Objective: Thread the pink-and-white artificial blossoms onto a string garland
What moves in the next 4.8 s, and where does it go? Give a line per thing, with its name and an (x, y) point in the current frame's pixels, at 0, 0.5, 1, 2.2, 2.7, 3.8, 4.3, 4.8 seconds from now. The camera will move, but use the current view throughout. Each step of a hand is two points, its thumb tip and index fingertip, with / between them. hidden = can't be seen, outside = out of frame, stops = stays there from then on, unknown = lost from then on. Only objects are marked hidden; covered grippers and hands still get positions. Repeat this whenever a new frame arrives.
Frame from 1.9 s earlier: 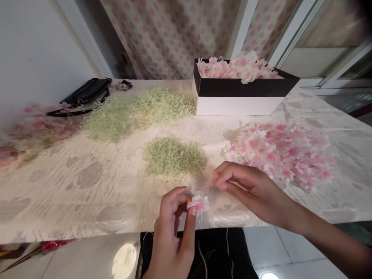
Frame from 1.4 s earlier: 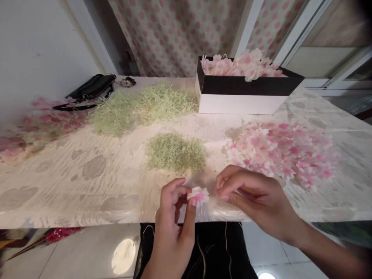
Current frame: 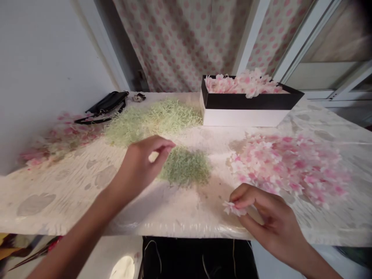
pink-and-white artificial blossom: (234, 208) (238, 203) (233, 205) (229, 236) (226, 255) (215, 255) (209, 259) (206, 258)
thin green plastic stem: hidden hidden (196, 149) (220, 222) (200, 204) (204, 215) (202, 219) hidden
pink-and-white artificial blossom: hidden hidden hidden hidden hidden hidden (251, 166) (247, 179)
left hand: (171, 150)/(177, 151) (195, 130)/(194, 125) (194, 145)/(194, 148) (216, 227)/(224, 206) (197, 204)/(206, 238) (204, 216)/(206, 250) (203, 219)/(205, 256) (213, 213)/(217, 219)
right hand: (239, 210)/(241, 214) (239, 203)/(243, 208) (239, 204)/(233, 205) (231, 229)/(232, 241) (227, 248)/(231, 268) (245, 177)/(245, 186) (253, 165)/(252, 170) (242, 169)/(246, 173)

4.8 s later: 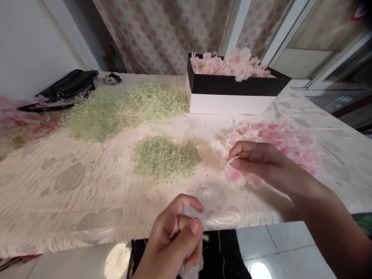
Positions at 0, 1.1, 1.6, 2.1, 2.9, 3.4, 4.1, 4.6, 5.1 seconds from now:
pink-and-white artificial blossom: (234, 172) (216, 211) (216, 211) (214, 229) (206, 226) (199, 213) (209, 223) (232, 240) (227, 260)
left hand: (199, 216)/(203, 218) (214, 215)/(208, 242) (214, 219)/(207, 245) (207, 227)/(192, 261) (200, 222)/(184, 257) (192, 215)/(187, 250) (203, 231)/(206, 256) (201, 235)/(209, 238) (209, 237)/(205, 254)
right hand: (230, 161)/(233, 165) (217, 212)/(218, 204) (219, 212)/(218, 209) (215, 151)/(207, 155) (208, 173)/(212, 173) (216, 189)/(223, 195) (218, 230)/(225, 244) (229, 224)/(229, 240) (225, 245)/(223, 263)

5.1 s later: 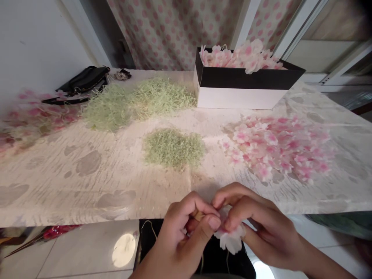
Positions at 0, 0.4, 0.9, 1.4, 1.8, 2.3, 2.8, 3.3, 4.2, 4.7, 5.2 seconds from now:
pink-and-white artificial blossom: hidden hidden hidden (238, 189) (228, 192) (222, 237) (210, 235) (199, 234) hidden hidden (196, 266)
thin green plastic stem: hidden hidden hidden (215, 201) (221, 210) (195, 230) hidden hidden (209, 237) (189, 246) (186, 241)
pink-and-white artificial blossom: (231, 236) (234, 242) (236, 249) (226, 229) (242, 253) (237, 270) hidden hidden hidden hidden hidden
pink-and-white artificial blossom: hidden hidden hidden hidden hidden hidden hidden (219, 178) (228, 219) (222, 210) (221, 214)
left hand: (215, 216)/(211, 231) (220, 225)/(219, 237) (228, 235)/(225, 247) (204, 205)/(228, 202) (214, 222)/(227, 222) (204, 239)/(215, 242) unknown
right hand: (230, 224)/(228, 236) (234, 229)/(233, 242) (238, 230)/(242, 246) (238, 189)/(241, 194) (224, 192)/(229, 198) (227, 207)/(223, 208) (240, 145)/(230, 136) (230, 178)/(216, 155) (259, 211)/(259, 214) (221, 218)/(219, 205) (223, 208)/(215, 190)

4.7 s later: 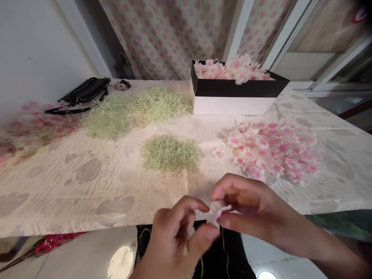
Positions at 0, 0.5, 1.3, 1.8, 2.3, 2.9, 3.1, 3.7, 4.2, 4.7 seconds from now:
pink-and-white artificial blossom: hidden (193, 266) (194, 264) hidden hidden hidden hidden (187, 251) (189, 251) (192, 270)
thin green plastic stem: (186, 246) (183, 242) (187, 238) (186, 251) (185, 250) (180, 241) (182, 240) (175, 233) (181, 232) (186, 248)
pink-and-white artificial blossom: (217, 212) (216, 215) (216, 209) (220, 221) (220, 221) (213, 210) (214, 210) (206, 198) (207, 194) (211, 205)
left hand: (212, 217)/(211, 213) (216, 214)/(214, 232) (217, 210)/(215, 229) (213, 220)/(208, 242) (213, 222)/(206, 243) (205, 212)/(203, 232) (205, 211)/(201, 233) (198, 201)/(197, 222) (201, 197)/(202, 213) (208, 210)/(210, 226)
right hand: (215, 219)/(213, 206) (218, 209)/(209, 192) (224, 206)/(213, 183) (225, 156)/(215, 158) (201, 155)/(200, 159) (209, 160)/(210, 161) (211, 161)/(210, 162) (219, 171)/(229, 172) (223, 202)/(226, 208) (215, 212)/(222, 216)

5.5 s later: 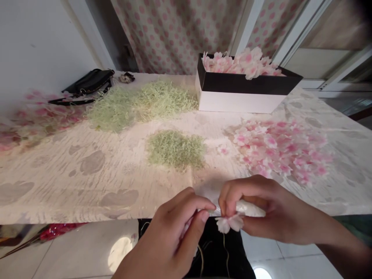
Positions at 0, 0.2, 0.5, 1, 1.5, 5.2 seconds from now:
pink-and-white artificial blossom: (230, 222) (228, 230) (232, 236) (233, 236) (235, 243) hidden
left hand: (202, 209)/(218, 215) (206, 216)/(218, 223) (211, 221)/(221, 228) (213, 225)/(224, 233) (215, 229)/(226, 239) unknown
right hand: (232, 219)/(232, 225) (236, 218)/(226, 235) (234, 219)/(230, 239) (233, 220)/(234, 240) (229, 226)/(235, 243) (235, 43)/(233, 29)

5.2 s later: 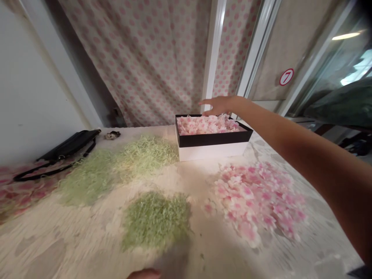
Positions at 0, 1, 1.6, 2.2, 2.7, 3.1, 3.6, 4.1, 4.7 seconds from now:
pink-and-white artificial blossom: hidden hidden hidden (212, 213) (198, 261) (197, 259) (204, 277) (203, 273) (200, 273)
right hand: (201, 115)/(198, 106) (210, 189)/(205, 194) (222, 180)/(223, 188) (218, 200)/(219, 198) (218, 277)/(226, 278) outside outside (207, 275)/(201, 261) (212, 266)/(203, 255)

